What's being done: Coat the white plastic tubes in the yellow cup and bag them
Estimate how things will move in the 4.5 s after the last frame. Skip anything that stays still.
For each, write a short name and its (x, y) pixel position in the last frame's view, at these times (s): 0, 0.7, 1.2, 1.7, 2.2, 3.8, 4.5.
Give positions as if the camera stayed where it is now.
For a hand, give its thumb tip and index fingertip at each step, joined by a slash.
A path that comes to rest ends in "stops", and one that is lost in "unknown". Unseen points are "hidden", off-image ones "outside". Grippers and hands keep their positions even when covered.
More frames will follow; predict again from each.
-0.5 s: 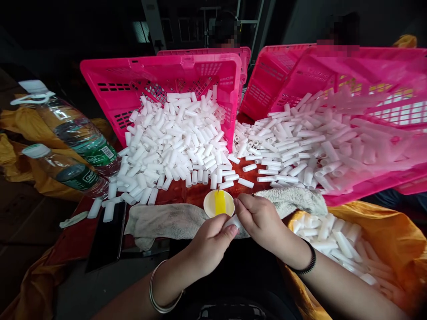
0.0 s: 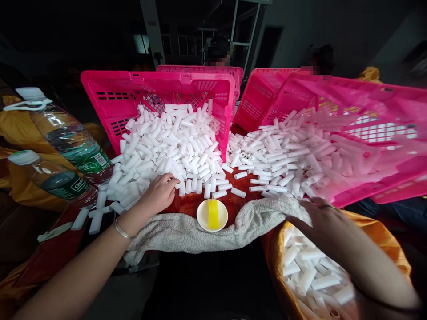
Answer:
wide white plastic tube: hidden hidden (192, 215) (203, 213) (203, 213) (219, 228) hidden
narrow white plastic tube: hidden (258, 179) (218, 211) (218, 214) (219, 215) (230, 225) hidden
left hand: (173, 189)/(181, 185) (179, 187)/(184, 185) (199, 220)/(197, 212) (214, 237)/(207, 206) (214, 236)/(207, 205) (222, 233)/(221, 233) (165, 203)/(175, 198)

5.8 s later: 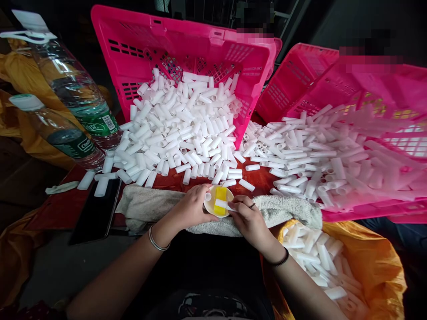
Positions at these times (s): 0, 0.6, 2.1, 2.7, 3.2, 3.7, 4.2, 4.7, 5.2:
wide white plastic tube: (208, 196) (207, 197) (233, 225) (271, 259) hidden hidden hidden hidden hidden
narrow white plastic tube: (225, 205) (225, 207) (242, 223) (286, 259) hidden hidden hidden hidden hidden
wide white plastic tube: hidden hidden hidden hidden (188, 181) (194, 196) (188, 202) (191, 202) (207, 198)
narrow white plastic tube: hidden hidden hidden hidden hidden (227, 193) (226, 199) (228, 207) (226, 208)
left hand: (216, 221)/(214, 190) (216, 220)/(214, 189) (235, 230)/(231, 235) (228, 244)/(237, 226) (184, 180)/(192, 182) (198, 199)/(200, 189) (193, 207)/(194, 198) (186, 203)/(193, 199) (215, 219)/(211, 197)
right hand: (230, 210)/(226, 206) (231, 211)/(228, 209) (243, 209)/(246, 227) (285, 246)/(288, 259) (290, 182)/(287, 179) (234, 199)/(226, 188) (233, 204)/(226, 202) (233, 211)/(227, 204) (232, 213)/(228, 210)

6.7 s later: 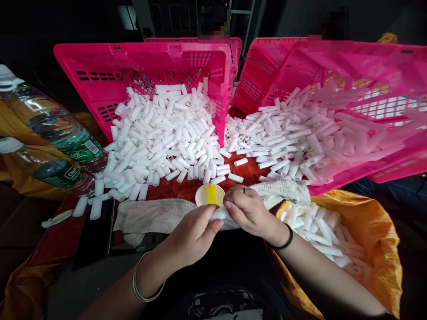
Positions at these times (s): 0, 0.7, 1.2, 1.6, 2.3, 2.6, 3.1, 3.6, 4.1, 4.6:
wide white plastic tube: hidden hidden (175, 185) (177, 195) (200, 199) (199, 198) (198, 196) (198, 197) (197, 197) (195, 193)
narrow white plastic tube: hidden hidden hidden (242, 148) (216, 189) (217, 191) (215, 199) (216, 203) (215, 204) (224, 196)
left hand: (219, 218)/(219, 222) (184, 181)/(189, 177) (172, 188)/(176, 186) (170, 197)/(178, 193) (211, 219)/(204, 194) (210, 217)/(204, 191) (210, 217)/(204, 193) (210, 216)/(204, 192) (209, 216)/(204, 188) (206, 207)/(200, 192)

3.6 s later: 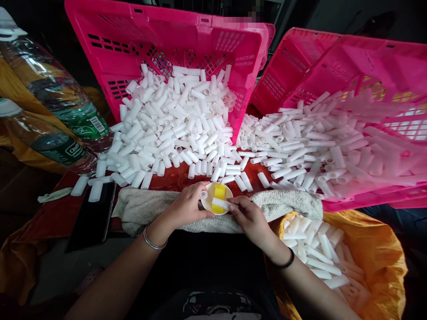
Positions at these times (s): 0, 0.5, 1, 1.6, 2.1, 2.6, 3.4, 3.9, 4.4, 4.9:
wide white plastic tube: (204, 195) (203, 194) (202, 190) (228, 211) (238, 230) hidden hidden hidden hidden hidden
narrow white plastic tube: (223, 204) (223, 205) (235, 199) (247, 211) (248, 230) hidden hidden hidden hidden hidden
thin stick: hidden hidden hidden hidden hidden hidden hidden (224, 185) (223, 180) (233, 204)
left hand: (214, 216)/(211, 190) (212, 216)/(211, 186) (211, 207)/(208, 189) (232, 218)/(227, 206) (237, 234)/(237, 229) (210, 214)/(207, 176) (213, 216)/(210, 178) (213, 217)/(210, 178) (212, 216)/(211, 180) (212, 217)/(208, 176)
right hand: (229, 207)/(224, 203) (229, 209)/(225, 206) (239, 203)/(238, 198) (240, 209)/(238, 206) (243, 206)/(250, 228) (289, 222)/(295, 206) (221, 186)/(219, 186) (225, 182)/(224, 185) (229, 177)/(224, 182) (242, 202)/(237, 207)

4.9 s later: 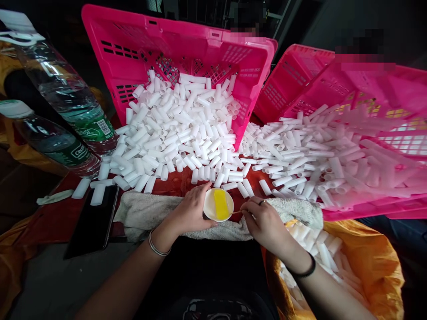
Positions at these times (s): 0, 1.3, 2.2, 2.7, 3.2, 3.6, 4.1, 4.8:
paper cup with yellow sponge strip: (218, 205) (217, 206) (217, 206) (218, 204) (218, 205) (218, 204) (219, 205) (227, 208)
wide white plastic tube: hidden hidden (199, 199) (206, 198) (205, 200) (205, 199) (204, 198) (223, 205)
narrow white plastic tube: hidden hidden (226, 196) (226, 196) (227, 198) (227, 197) (227, 199) (249, 209)
left hand: (215, 224)/(212, 183) (150, 178)/(154, 176) (198, 202)/(202, 200) (215, 224)/(212, 190) (214, 223)/(212, 191) (214, 223)/(211, 193) (214, 223)/(211, 194) (220, 207)/(220, 198)
right hand: (246, 210)/(241, 214) (254, 160)/(251, 157) (235, 202)/(227, 191) (233, 199)/(226, 194) (231, 200)/(228, 196) (233, 199)/(229, 197) (232, 200)/(228, 196) (250, 212)/(248, 203)

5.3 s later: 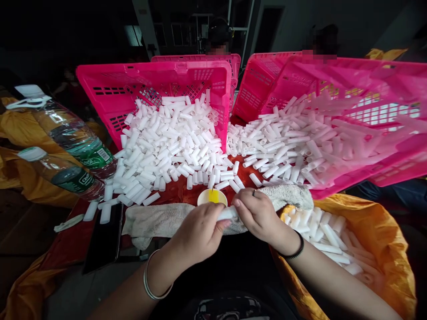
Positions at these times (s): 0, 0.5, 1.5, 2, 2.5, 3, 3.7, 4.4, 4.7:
wide white plastic tube: hidden hidden (200, 201) (201, 201) (201, 201) (201, 201) (214, 206) hidden hidden
narrow white plastic tube: hidden hidden (219, 194) (219, 197) (219, 197) (218, 199) (227, 202) hidden hidden
left hand: (228, 218)/(225, 218) (168, 199)/(167, 192) (212, 224)/(204, 195) (212, 220)/(205, 192) (212, 220)/(205, 192) (212, 221)/(205, 194) (215, 209)/(213, 202) (188, 181)/(187, 179) (186, 185)/(186, 183)
right hand: (235, 200)/(238, 213) (292, 193)/(295, 197) (227, 199)/(221, 194) (225, 199)/(220, 199) (225, 196)/(219, 193) (227, 202)/(222, 201) (225, 201)/(223, 202) (291, 195)/(299, 193) (239, 168)/(234, 167)

